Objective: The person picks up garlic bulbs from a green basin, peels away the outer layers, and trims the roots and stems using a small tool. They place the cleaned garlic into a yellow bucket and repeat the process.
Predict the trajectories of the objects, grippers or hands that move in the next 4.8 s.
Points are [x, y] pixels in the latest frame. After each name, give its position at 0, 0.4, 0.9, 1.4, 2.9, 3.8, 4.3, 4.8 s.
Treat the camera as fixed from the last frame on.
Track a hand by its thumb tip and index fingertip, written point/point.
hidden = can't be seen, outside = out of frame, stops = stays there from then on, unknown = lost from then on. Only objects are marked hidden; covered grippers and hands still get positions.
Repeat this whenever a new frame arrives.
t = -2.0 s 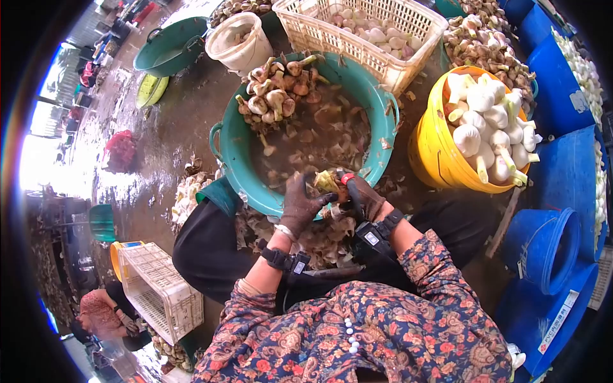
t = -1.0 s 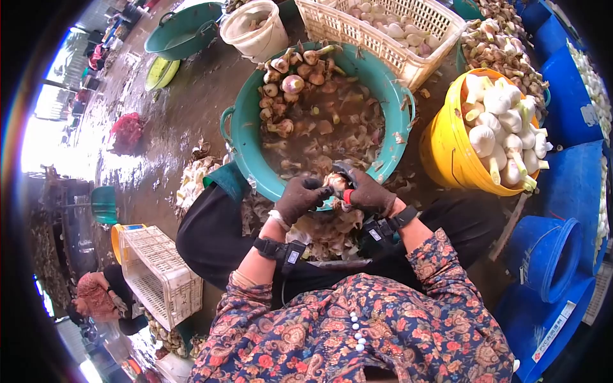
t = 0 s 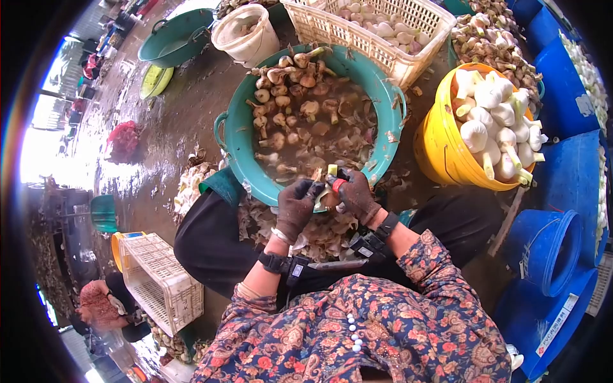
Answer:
garlic bulb with stem: [329, 190] [340, 171] [327, 180] [323, 181] [340, 163] [324, 171] [322, 176] [328, 180]
left hand: [320, 187]/[319, 186] [324, 214]/[312, 199] [330, 187]/[324, 167] [315, 183]/[324, 178] [328, 232]/[328, 229] [321, 177]/[321, 183] [295, 183]/[293, 187] [321, 182]/[316, 182]
right hand: [329, 178]/[328, 174] [351, 153]/[348, 157] [334, 170]/[334, 175] [340, 164]/[333, 161] [355, 157]/[350, 166] [336, 179]/[338, 168] [337, 167]/[338, 168] [333, 176]/[339, 170]

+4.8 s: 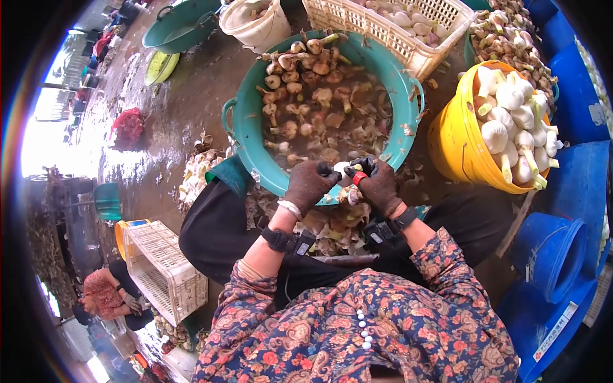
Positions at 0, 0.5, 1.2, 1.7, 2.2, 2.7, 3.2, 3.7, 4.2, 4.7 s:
small garlic bulb: hidden hidden hidden hidden [337, 162] [345, 163] [340, 169] [338, 173] [340, 181] [332, 174]
left hand: [336, 175]/[330, 174] [303, 183]/[292, 185] [310, 151]/[301, 144] [302, 153]/[297, 143] [343, 171]/[342, 163] [353, 178]/[349, 162] [347, 178]/[344, 166] [341, 176]/[343, 176] [335, 182]/[338, 178] [322, 175]/[326, 169]
right hand: [349, 169]/[355, 163] [357, 161]/[355, 160] [364, 143]/[352, 155] [384, 140]/[375, 151] [357, 157]/[357, 166] [356, 154]/[352, 163] [345, 167]/[350, 176] [351, 193]/[339, 165] [345, 189]/[346, 179] [342, 182]/[333, 164]

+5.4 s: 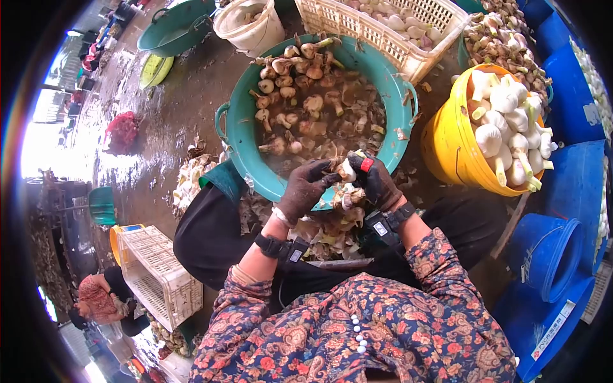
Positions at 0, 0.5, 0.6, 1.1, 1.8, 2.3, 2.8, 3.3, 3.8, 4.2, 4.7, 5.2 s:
small garlic bulb: [348, 169] [345, 165] [340, 172] [344, 181] [343, 164] [344, 169] [340, 172] [340, 168] [333, 181] outside hidden hidden
garlic bulb with stem: hidden hidden hidden hidden hidden hidden hidden hidden hidden hidden [334, 163] [347, 175]
left hand: [335, 175]/[333, 167] [337, 221]/[333, 218] [332, 202]/[327, 197] [337, 186]/[336, 175] [338, 173]/[330, 169] [342, 177]/[339, 173] [331, 176]/[327, 178] [339, 182]/[330, 178] [306, 192]/[291, 198] [305, 152]/[302, 145] [344, 179]/[335, 157] [349, 195]/[340, 162]
right hand: [352, 162]/[345, 163] [356, 151]/[352, 153] [350, 156]/[347, 156] [345, 174]/[337, 168] [357, 152]/[357, 165] [351, 160]/[353, 169] [348, 164]/[348, 165] [349, 163]/[350, 173] [341, 171]/[338, 180] [397, 107]/[369, 106] [342, 156]/[347, 159] [361, 162]/[342, 172]

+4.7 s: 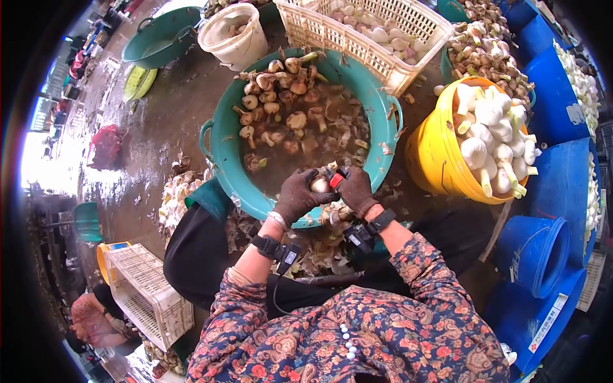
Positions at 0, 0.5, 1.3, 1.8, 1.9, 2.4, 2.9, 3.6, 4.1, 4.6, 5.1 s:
garlic bulb with stem: [322, 182] [335, 193] [317, 204] [332, 193] [344, 190] [336, 207] [331, 200] [342, 207] [345, 196] stops
left hand: [332, 198]/[322, 175] [339, 214]/[328, 182] [306, 205]/[301, 190] [286, 225]/[290, 222] [263, 231]/[272, 227] [334, 223]/[327, 211] [319, 206]/[317, 201] [335, 217]/[330, 209] [335, 218]/[320, 205] [314, 212]/[313, 198] [344, 216]/[333, 194]
right hand: [329, 174]/[334, 176] [350, 182]/[331, 192] [330, 218]/[320, 195] [348, 184]/[332, 185] [354, 181]/[338, 180] [343, 185]/[330, 194] [336, 211]/[329, 191] [345, 183]/[331, 192] [345, 190]/[338, 190] [346, 192]/[339, 194] [356, 186]/[341, 189]

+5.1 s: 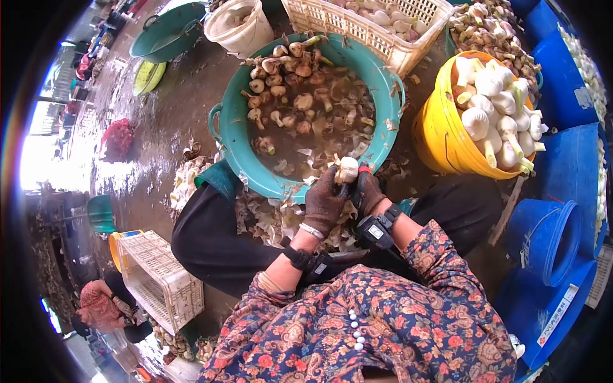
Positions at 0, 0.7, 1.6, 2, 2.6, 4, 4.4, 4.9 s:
garlic bulb with stem: [348, 169] [341, 176] [333, 181] [467, 118] [505, 122] stops
garlic bulb with green stem: hidden hidden hidden hidden hidden hidden [337, 148] [326, 164]
left hand: [347, 188]/[335, 167] [318, 172]/[317, 167] [340, 193]/[338, 194] [304, 191]/[297, 192] [294, 170]/[299, 154] [343, 159]/[331, 154] [347, 154]/[341, 146] [335, 177]/[327, 158]
right hand: [360, 161]/[346, 164] [332, 190]/[328, 177] [337, 169]/[332, 175] [481, 123]/[483, 116] [329, 168]/[340, 155] [367, 139]/[362, 154] [356, 147]/[356, 156] [338, 164]/[341, 166]

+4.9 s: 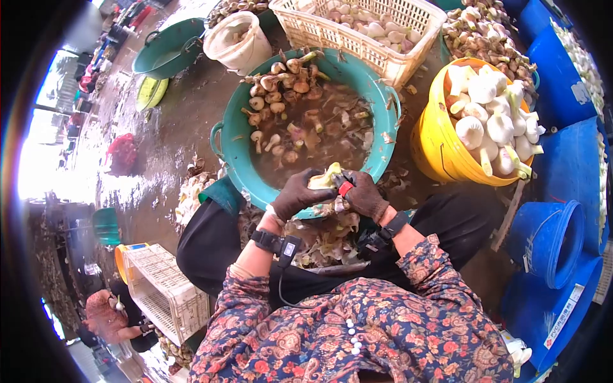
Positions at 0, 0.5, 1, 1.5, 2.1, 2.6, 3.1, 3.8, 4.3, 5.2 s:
garlic bulb with green stem: [324, 180] [328, 185] [331, 197] [317, 190] [356, 171] [312, 186] [370, 165] [525, 142] stops
garlic bulb with stem: hidden hidden hidden hidden hidden hidden hidden [338, 171] [331, 188] [328, 193]
left hand: [333, 192]/[325, 174] [325, 187]/[326, 174] [323, 190]/[323, 184] [302, 181]/[310, 184] [262, 220]/[259, 210] [319, 188]/[318, 177] [303, 163]/[290, 157] [343, 184]/[340, 165] [337, 202]/[335, 182] [308, 184]/[320, 180]
right hand: [335, 180]/[338, 182] [347, 166]/[331, 180] [334, 177]/[328, 183] [321, 206]/[314, 191] [361, 168]/[354, 159] [358, 170]/[358, 172] [369, 164]/[368, 153] [375, 167]/[377, 164] [344, 175]/[338, 185] [332, 211]/[323, 179]

